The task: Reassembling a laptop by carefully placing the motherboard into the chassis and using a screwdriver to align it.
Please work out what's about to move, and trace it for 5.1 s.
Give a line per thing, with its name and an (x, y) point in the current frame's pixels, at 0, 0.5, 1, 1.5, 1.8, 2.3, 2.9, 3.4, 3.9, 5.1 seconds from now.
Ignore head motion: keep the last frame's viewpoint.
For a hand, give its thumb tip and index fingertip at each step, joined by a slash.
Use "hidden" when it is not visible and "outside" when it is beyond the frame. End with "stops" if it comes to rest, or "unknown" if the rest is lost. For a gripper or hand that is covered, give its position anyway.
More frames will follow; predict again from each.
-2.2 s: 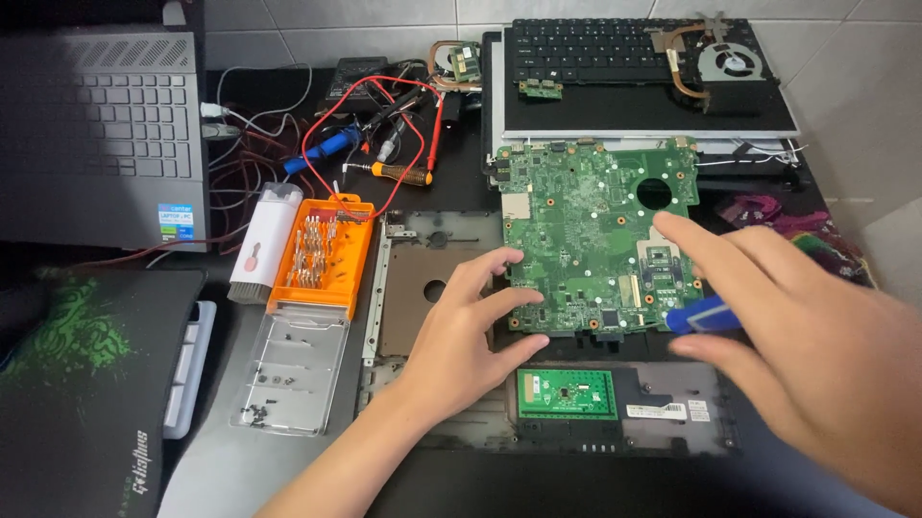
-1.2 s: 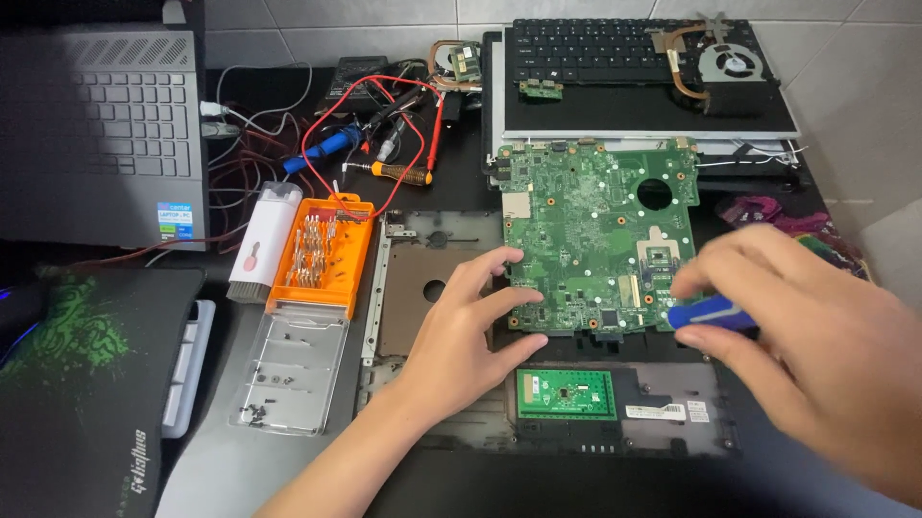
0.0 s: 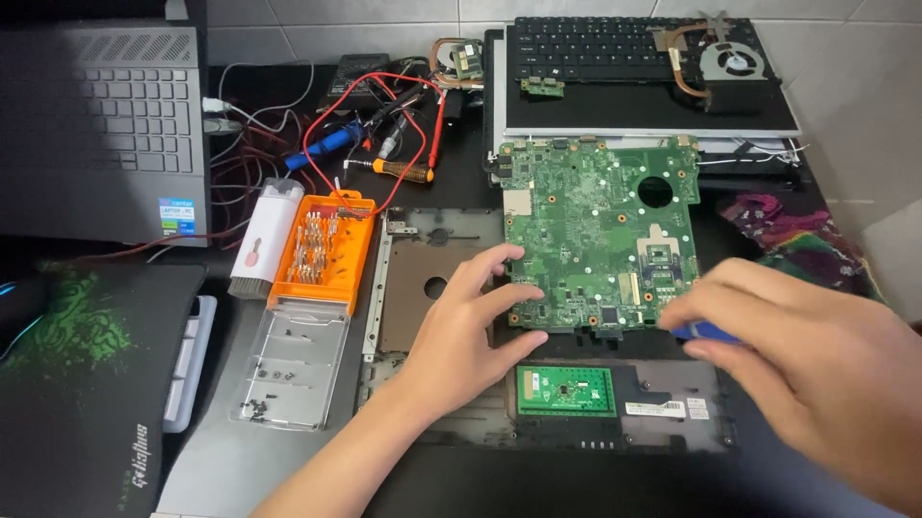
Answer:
green laptop motherboard: (598, 235) (598, 235) (597, 236) (597, 235) (595, 234) (599, 231) (601, 232) (607, 227) (609, 227) (617, 221)
blue and grey handled screwdriver: (700, 331) (731, 310) (717, 334) (709, 339) (739, 322) (727, 332) (759, 349) (818, 321) (746, 303) (764, 350)
left hand: (541, 338)/(539, 303) (539, 339)/(538, 303) (539, 339)/(538, 303) (539, 338)/(539, 304) (538, 338)/(537, 301) (541, 337)/(540, 300) (540, 335)/(541, 298) (543, 333)/(546, 300) (543, 333)/(545, 294) (512, 292)/(503, 236)
right hand: (701, 337)/(672, 335) (699, 289)/(725, 306) (702, 335)/(707, 285) (690, 347)/(680, 292) (705, 312)/(732, 299) (715, 349)/(733, 333) (715, 338)/(758, 387) (804, 347)/(819, 324) (754, 336)/(769, 321) (702, 275)/(707, 258)

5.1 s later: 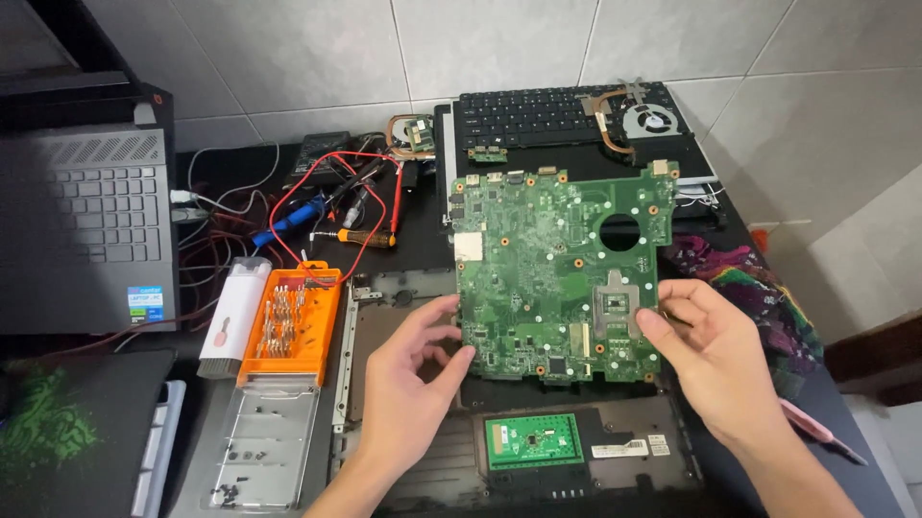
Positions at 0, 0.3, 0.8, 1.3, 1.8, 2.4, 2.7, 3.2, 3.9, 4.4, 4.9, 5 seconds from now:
green laptop motherboard: (559, 276) (566, 277) (562, 288) (560, 290) (590, 274) (615, 293) (523, 265) (569, 364) (578, 383) stops
left hand: (470, 352)/(457, 299) (474, 353)/(459, 301) (461, 342)/(458, 304) (450, 335)/(452, 307) (450, 361)/(471, 306) (487, 388)/(532, 346) (451, 374)/(454, 348) (461, 378)/(475, 376) (479, 399)/(466, 372) stops
right hand: (641, 318)/(644, 302) (656, 314)/(655, 301) (663, 310)/(659, 298) (664, 315)/(657, 295) (695, 307)/(698, 278) (763, 302)/(735, 280) (703, 272)/(699, 243) (662, 338)/(661, 323) (658, 359)/(671, 354) (656, 372)/(667, 366) stops

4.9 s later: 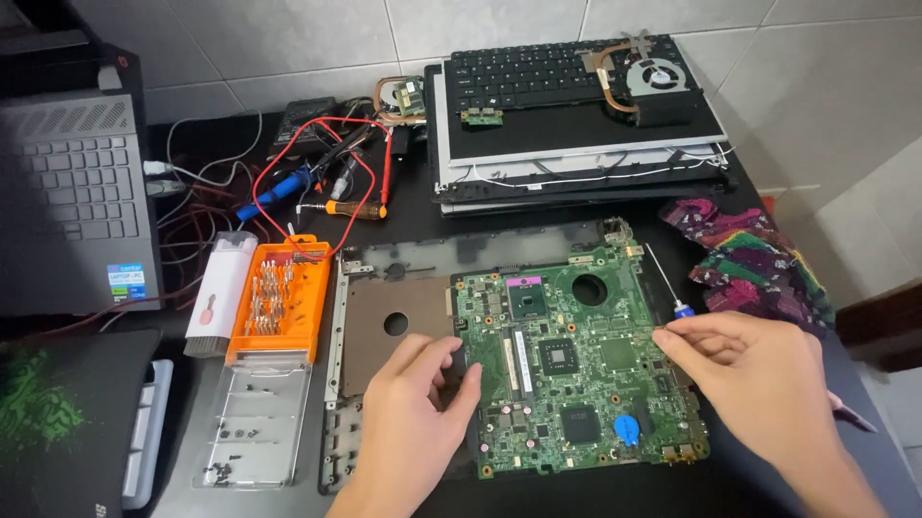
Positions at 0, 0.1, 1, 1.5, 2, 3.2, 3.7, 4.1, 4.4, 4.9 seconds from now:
left hand: (472, 373)/(464, 349) (472, 373)/(466, 348) (473, 372)/(463, 349) (474, 373)/(466, 349) (469, 372)/(466, 352) (486, 382)/(463, 347) (500, 453)/(477, 352) (498, 454)/(477, 361) (501, 456)/(485, 365) (501, 449)/(488, 363)
right hand: (659, 343)/(669, 338) (660, 344)/(667, 338) (661, 340)/(666, 335) (663, 345)/(671, 344) (660, 343)/(666, 337) (658, 347)/(664, 346) (654, 370)/(666, 344) (653, 369)/(664, 345) (651, 371)/(662, 343) (664, 354)/(660, 343)

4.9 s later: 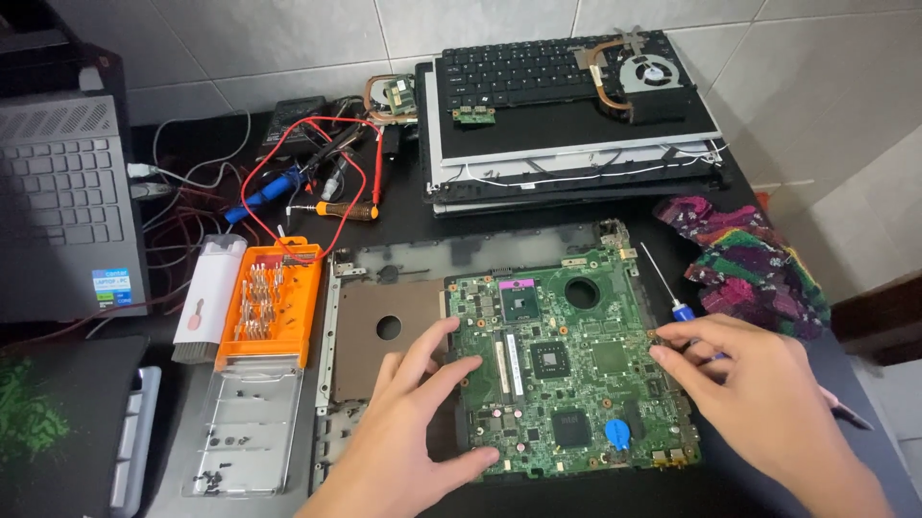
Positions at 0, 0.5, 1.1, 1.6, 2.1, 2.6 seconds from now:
right hand: (660, 355)/(656, 343) (661, 303)/(646, 280) (650, 287)/(645, 275) (646, 279)/(635, 255) (645, 289)/(636, 280) (687, 340)/(694, 310)

